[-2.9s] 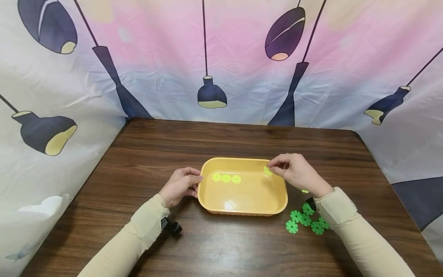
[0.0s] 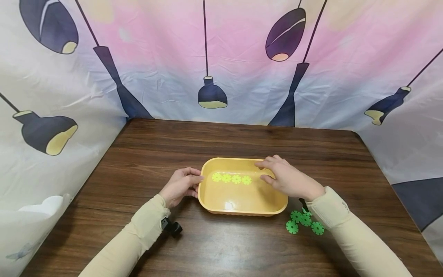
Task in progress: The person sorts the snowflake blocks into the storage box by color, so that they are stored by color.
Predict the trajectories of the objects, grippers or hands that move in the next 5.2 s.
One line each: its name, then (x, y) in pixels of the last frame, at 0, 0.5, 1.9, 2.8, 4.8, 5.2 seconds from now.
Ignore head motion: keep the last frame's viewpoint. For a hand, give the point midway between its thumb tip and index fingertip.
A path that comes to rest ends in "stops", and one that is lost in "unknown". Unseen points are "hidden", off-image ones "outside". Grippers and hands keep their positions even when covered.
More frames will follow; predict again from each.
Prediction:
yellow snowflake block: hidden hidden (299, 175) (300, 174) (289, 165) (283, 164)
right hand: (253, 173) (270, 159) (293, 174) (295, 175) (287, 164) (282, 163)

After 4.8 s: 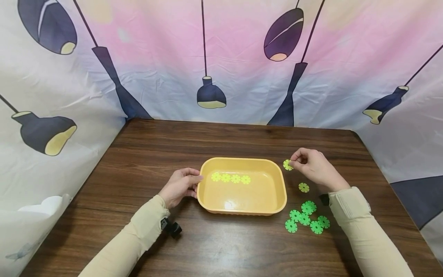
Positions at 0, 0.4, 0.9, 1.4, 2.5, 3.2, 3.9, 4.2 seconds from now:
yellow snowflake block: (288, 165) (282, 164) (274, 170) (266, 176) (255, 180) stops
right hand: (286, 163) (280, 162) (270, 168) (260, 176) (253, 188) (253, 190) (250, 188) (251, 180)

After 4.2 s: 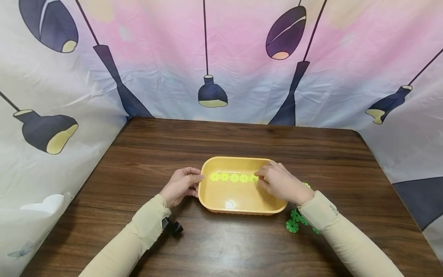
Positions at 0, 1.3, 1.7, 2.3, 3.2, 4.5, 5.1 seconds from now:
yellow snowflake block: (307, 185) (307, 185) (304, 187) (303, 186) (304, 186) (302, 186) (299, 175)
right hand: (252, 180) (291, 174) (297, 186) (298, 188) (298, 189) (297, 187) (294, 174)

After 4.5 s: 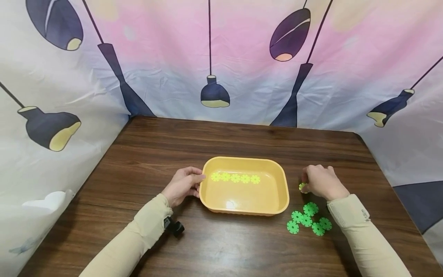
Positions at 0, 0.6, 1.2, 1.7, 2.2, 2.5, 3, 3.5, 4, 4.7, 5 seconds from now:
yellow snowflake block: (303, 187) (300, 176) (293, 164) (282, 167) (267, 178) stops
right hand: (298, 188) (295, 175) (289, 164) (277, 166) (263, 181) (261, 183) (262, 185) (261, 185) (261, 186) (262, 184) (262, 180)

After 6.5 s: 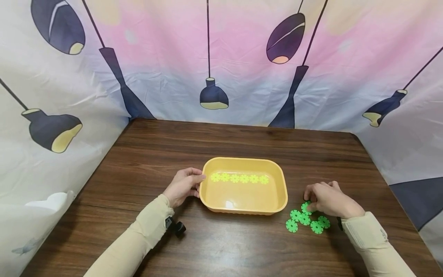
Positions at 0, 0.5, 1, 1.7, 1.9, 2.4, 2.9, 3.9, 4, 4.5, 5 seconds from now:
green snowflake block: (307, 208) (307, 205) (307, 205) (305, 205) (303, 205) (299, 190) (289, 173) (239, 179) (237, 181) (226, 181) (217, 187)
right hand: (301, 208) (302, 205) (303, 204) (301, 205) (299, 205) (297, 190) (287, 174) (233, 180) (231, 182) (222, 183) (218, 192)

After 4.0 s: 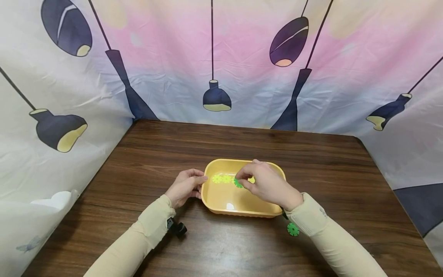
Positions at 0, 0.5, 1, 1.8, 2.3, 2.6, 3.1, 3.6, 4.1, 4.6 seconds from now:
green snowflake block: (238, 182) (227, 182) (219, 189) (216, 191) stops
right hand: (232, 183) (224, 185) (220, 194) (217, 196) (223, 189) (238, 176) (294, 172) (305, 213) stops

